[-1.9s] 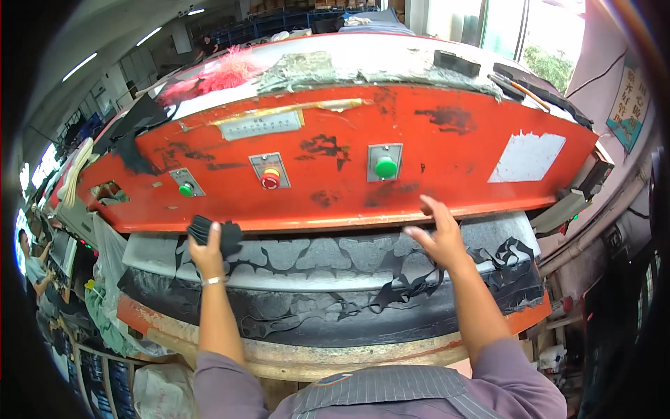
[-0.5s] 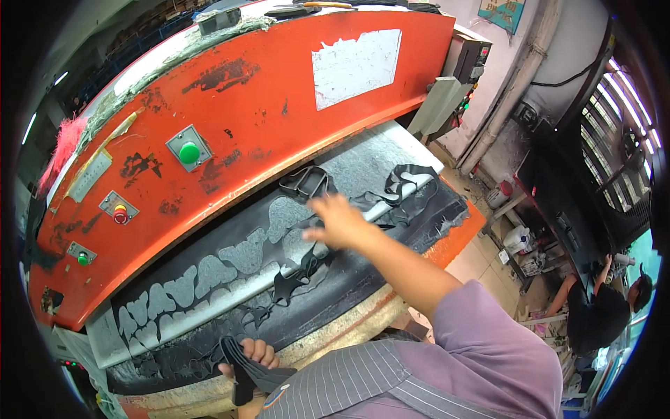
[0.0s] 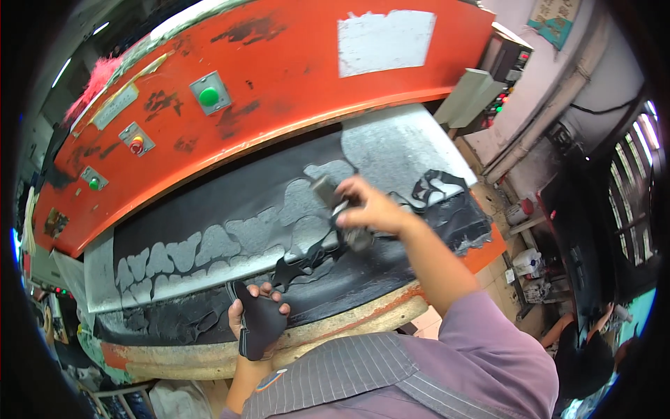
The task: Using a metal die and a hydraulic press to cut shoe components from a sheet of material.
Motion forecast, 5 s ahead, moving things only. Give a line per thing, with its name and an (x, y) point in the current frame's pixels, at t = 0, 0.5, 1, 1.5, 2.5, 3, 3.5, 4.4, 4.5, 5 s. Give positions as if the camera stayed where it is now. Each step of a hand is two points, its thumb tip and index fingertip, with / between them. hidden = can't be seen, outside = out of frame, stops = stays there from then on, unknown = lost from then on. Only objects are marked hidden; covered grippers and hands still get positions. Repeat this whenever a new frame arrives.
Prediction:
large bell-shaped metal cutting die: (341, 213) (264, 335) (279, 273) (264, 293) (235, 334) (235, 334) (235, 334) (271, 346) (237, 328) (176, 258)
black sheet with cut-out holes: (236, 225) (236, 225) (236, 225) (236, 225) (244, 233) (234, 221) (232, 238) (204, 265) stops
thick stack of black cut pieces: (259, 319) (274, 355) (280, 370) outside hidden hidden hidden hidden hidden hidden
left hand: (233, 298)/(253, 293) (227, 333)/(251, 317) (267, 391)/(268, 376) outside (153, 271)/(150, 277) (135, 247)/(133, 257) (131, 284)/(129, 295) (197, 366)/(191, 345) (173, 337)/(165, 320) (181, 287)/(160, 271)
right hand: (337, 226)/(335, 195) (287, 355)/(260, 334) (286, 260)/(262, 240) (299, 184)/(296, 169) (413, 165)/(425, 159) (409, 175)/(406, 164) (422, 190)/(421, 180) (312, 347)/(303, 329) (276, 335)/(267, 318) (200, 265)/(188, 250)

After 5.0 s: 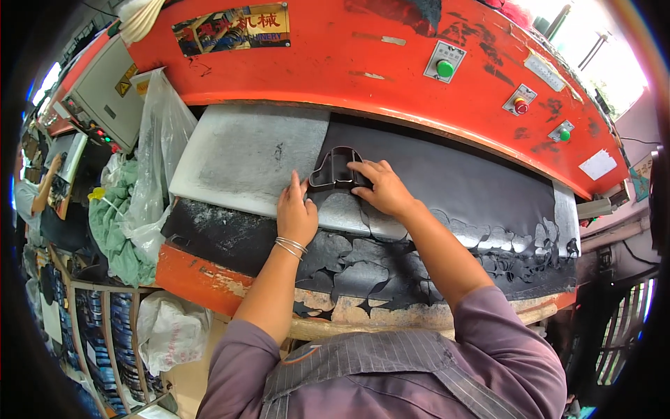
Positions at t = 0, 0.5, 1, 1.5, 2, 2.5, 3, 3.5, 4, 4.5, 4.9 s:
large bell-shaped metal cutting die: (339, 170) (339, 177) (344, 170) (327, 180) (312, 188) (300, 195) (371, 184) (374, 189) hidden hidden hidden
left hand: (307, 202)/(292, 171) (302, 208)/(290, 178) (331, 175)/(324, 156) (416, 207)/(395, 214) (334, 287)/(322, 287) (314, 261)/(305, 235) (345, 203)/(329, 168) (340, 206)/(326, 170) (414, 149)/(412, 141) (364, 282)/(352, 284) (372, 297)/(359, 295)
right hand: (358, 193)/(354, 170) (365, 205)/(367, 176) (472, 176)/(494, 154) (584, 193)/(591, 193) (346, 183)/(340, 169) (305, 186)/(303, 184) (393, 190)/(407, 175) (377, 223)/(396, 193) (574, 177)/(583, 173) (512, 222)/(527, 209) (415, 188)/(410, 179)

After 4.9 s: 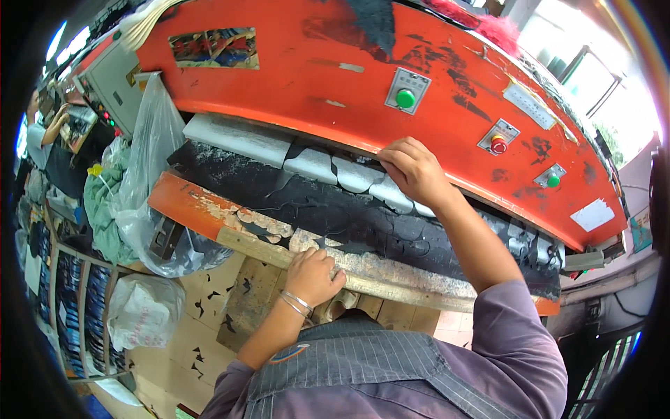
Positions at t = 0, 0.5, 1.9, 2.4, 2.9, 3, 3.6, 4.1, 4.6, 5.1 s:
large bell-shaped metal cutting die: hidden (358, 177) (387, 177) hidden hidden hidden (375, 159) (425, 171) (419, 187) (411, 191)
left hand: (342, 274)/(331, 272) (327, 239)/(323, 236) (345, 191)/(348, 160) (366, 116)/(364, 118) (330, 271)/(324, 271) (334, 271)/(327, 270) (356, 255)/(355, 236) (364, 206)/(368, 189) (386, 198)/(385, 167) (374, 196)/(375, 166)
right hand: (389, 167)/(384, 156) (355, 166)/(350, 163) (396, 206)/(407, 178) (549, 169)/(563, 166) (353, 298)/(357, 274) (350, 294)/(355, 275) (378, 176)/(371, 169) (443, 174)/(446, 176) (415, 217)/(433, 200) (405, 217)/(425, 197)

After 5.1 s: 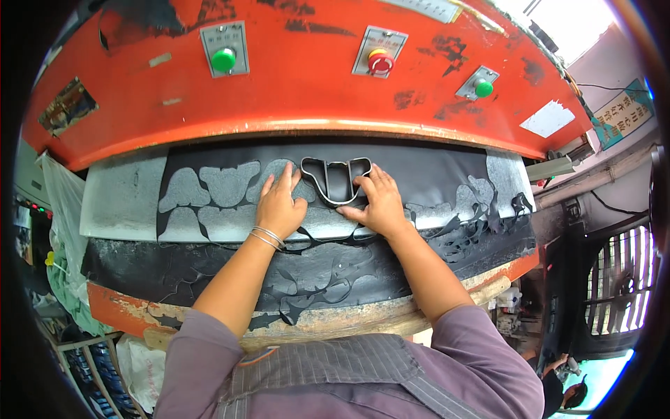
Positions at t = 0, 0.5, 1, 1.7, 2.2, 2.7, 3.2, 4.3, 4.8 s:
large bell-shaped metal cutting die: (336, 180) (328, 196) (325, 193) (320, 189) (365, 170) (372, 177) (364, 175) hidden (353, 168)
left hand: (297, 198)/(287, 161) (181, 119)/(184, 131) (329, 329)/(323, 330) (314, 314)/(310, 311) (331, 211)/(324, 175) (328, 212)/(318, 173) (314, 202)/(304, 165) (264, 400)/(257, 351) unknown
right hand: (342, 209)/(357, 177) (482, 95)/(512, 89) (348, 345)/(338, 326) (297, 186)/(292, 183) (375, 164)/(386, 158) (392, 202)/(399, 176) (381, 197)/(392, 168) (336, 294)/(334, 285) (347, 273)/(343, 261)

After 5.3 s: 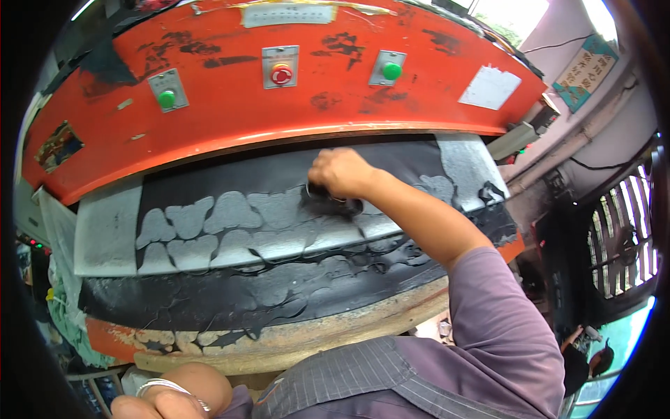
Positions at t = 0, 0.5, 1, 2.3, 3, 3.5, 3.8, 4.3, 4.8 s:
large bell-shaped metal cutting die: (332, 197) (352, 195) (352, 196) hidden (343, 183) (358, 278) (356, 297) (289, 322) (324, 299)
thin stack of black cut pieces: hidden hidden hidden hidden hidden hidden hidden (251, 317) (233, 327)
right hand: (326, 182)/(324, 179) (369, 194)/(378, 174) (360, 226)/(365, 197) (360, 319)/(358, 306) (299, 216)/(306, 173) (312, 314)/(301, 282) (311, 319)/(304, 308) (271, 313)/(271, 306) (303, 189)/(306, 168)

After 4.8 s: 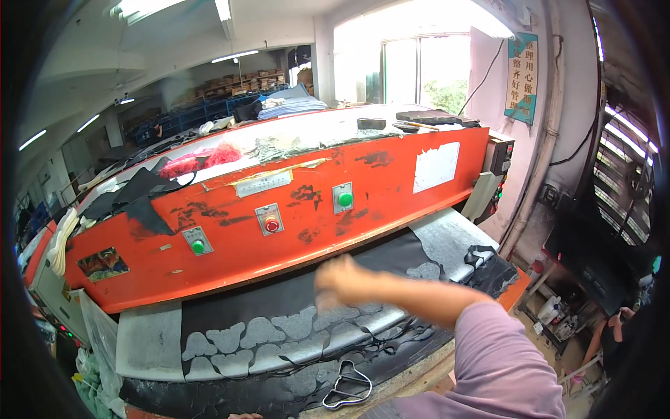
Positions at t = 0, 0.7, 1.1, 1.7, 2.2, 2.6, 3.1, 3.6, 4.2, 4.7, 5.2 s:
small curved metal cutting die: (372, 124) (389, 238) (394, 285) (399, 297) (396, 282) (391, 287) (384, 294) (377, 301) (390, 280) (394, 278) (401, 268)
thin stack of black cut pieces: outside outside outside outside (235, 375) (209, 350) outside (299, 418) (372, 340) (375, 336) (171, 313)
left hand: (230, 414)/(246, 418) outside outside outside (217, 360)/(224, 366) (202, 325)/(201, 332) (328, 417)/outside (302, 399)/(297, 411) (385, 311)/(376, 315) (389, 306)/(381, 311) (157, 288)/(158, 293)
right hand: (323, 307)/(323, 290) (372, 98)/(372, 86) (388, 277)/(391, 268) (398, 315)/(396, 288) (397, 297)/(404, 258) (402, 272)/(413, 260) (398, 407)/(393, 391) (378, 295)/(364, 293) (400, 289)/(386, 270) (404, 285)/(393, 271) (370, 243)/(372, 220)

